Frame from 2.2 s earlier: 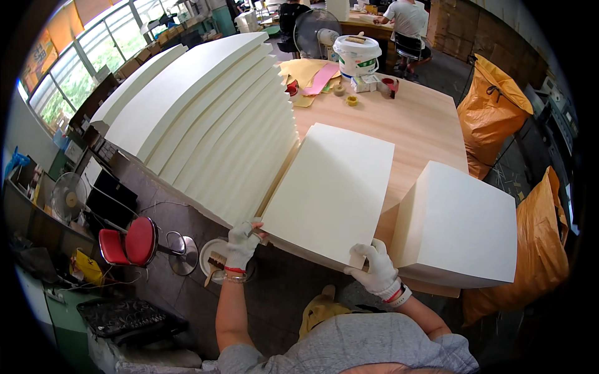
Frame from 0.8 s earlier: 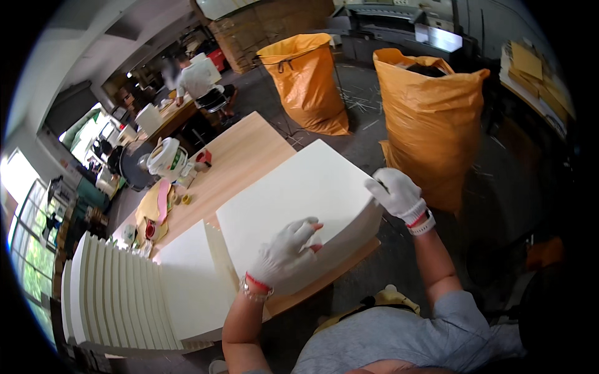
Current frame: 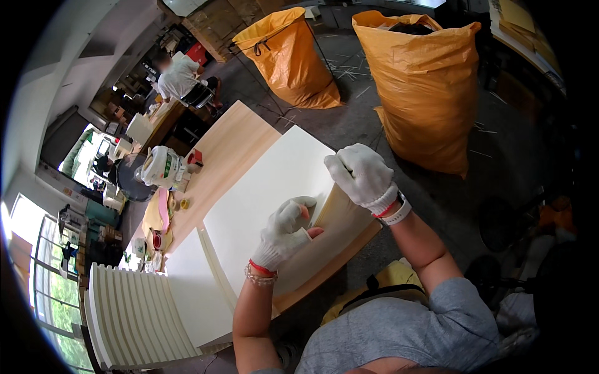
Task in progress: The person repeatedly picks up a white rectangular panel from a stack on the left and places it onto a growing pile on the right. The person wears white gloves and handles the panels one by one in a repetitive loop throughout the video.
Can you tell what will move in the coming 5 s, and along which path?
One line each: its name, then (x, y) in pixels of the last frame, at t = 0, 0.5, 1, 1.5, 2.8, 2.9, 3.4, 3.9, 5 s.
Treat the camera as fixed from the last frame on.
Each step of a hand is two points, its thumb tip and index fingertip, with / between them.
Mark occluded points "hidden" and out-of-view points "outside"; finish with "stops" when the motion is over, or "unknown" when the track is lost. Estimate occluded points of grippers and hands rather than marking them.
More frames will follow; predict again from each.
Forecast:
left hand: (317, 234)/(307, 213) (319, 235)/(316, 203) (314, 228)/(312, 202) (313, 223)/(314, 198) (311, 224)/(316, 207) (314, 221)/(318, 201) (320, 223)/(315, 202) (310, 225)/(318, 206) (312, 222)/(319, 205)
right hand: (335, 172)/(329, 160) (336, 174)/(330, 160) (336, 173)/(333, 164) (336, 166)/(340, 167) stops

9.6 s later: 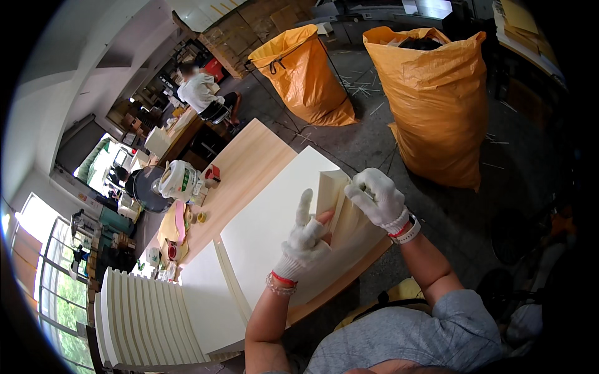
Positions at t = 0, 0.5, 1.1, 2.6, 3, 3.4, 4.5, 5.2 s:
batch of white paper sheets: (285, 220) (284, 220) (285, 219) (289, 221) (198, 206) (169, 268) (169, 264) (212, 300)
left hand: (326, 238)/(332, 219) (335, 241)/(331, 219) (333, 241)/(332, 220) (340, 235)/(340, 211) (207, 258)/(175, 246) (160, 303)/(143, 299) (195, 288)/(166, 276) (223, 352)/(210, 341)
right hand: (349, 188)/(357, 189) (349, 185)/(356, 187) (351, 185)/(356, 186) (351, 233)/(343, 227) (336, 229)/(333, 220) (268, 311)/(260, 302) (232, 310)/(224, 288) (256, 336)/(248, 321)

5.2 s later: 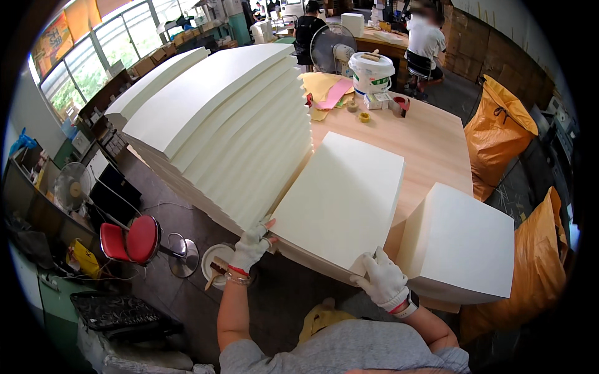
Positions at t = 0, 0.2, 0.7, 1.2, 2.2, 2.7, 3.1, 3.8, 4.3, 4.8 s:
left hand: (270, 240)/(273, 218) (267, 239)/(271, 221) (269, 241)/(268, 221) (410, 279)/(426, 261) (474, 279)/(481, 274) (474, 284)/(490, 272) (476, 282)/(490, 272) (480, 282)/(493, 273) (476, 283)/(491, 273) (473, 277)/(492, 271)
right hand: (353, 279)/(366, 260) (354, 279)/(366, 261) (357, 286)/(366, 267) (504, 289)/(507, 288) (511, 271)/(513, 266) (513, 272)/(516, 269) stops

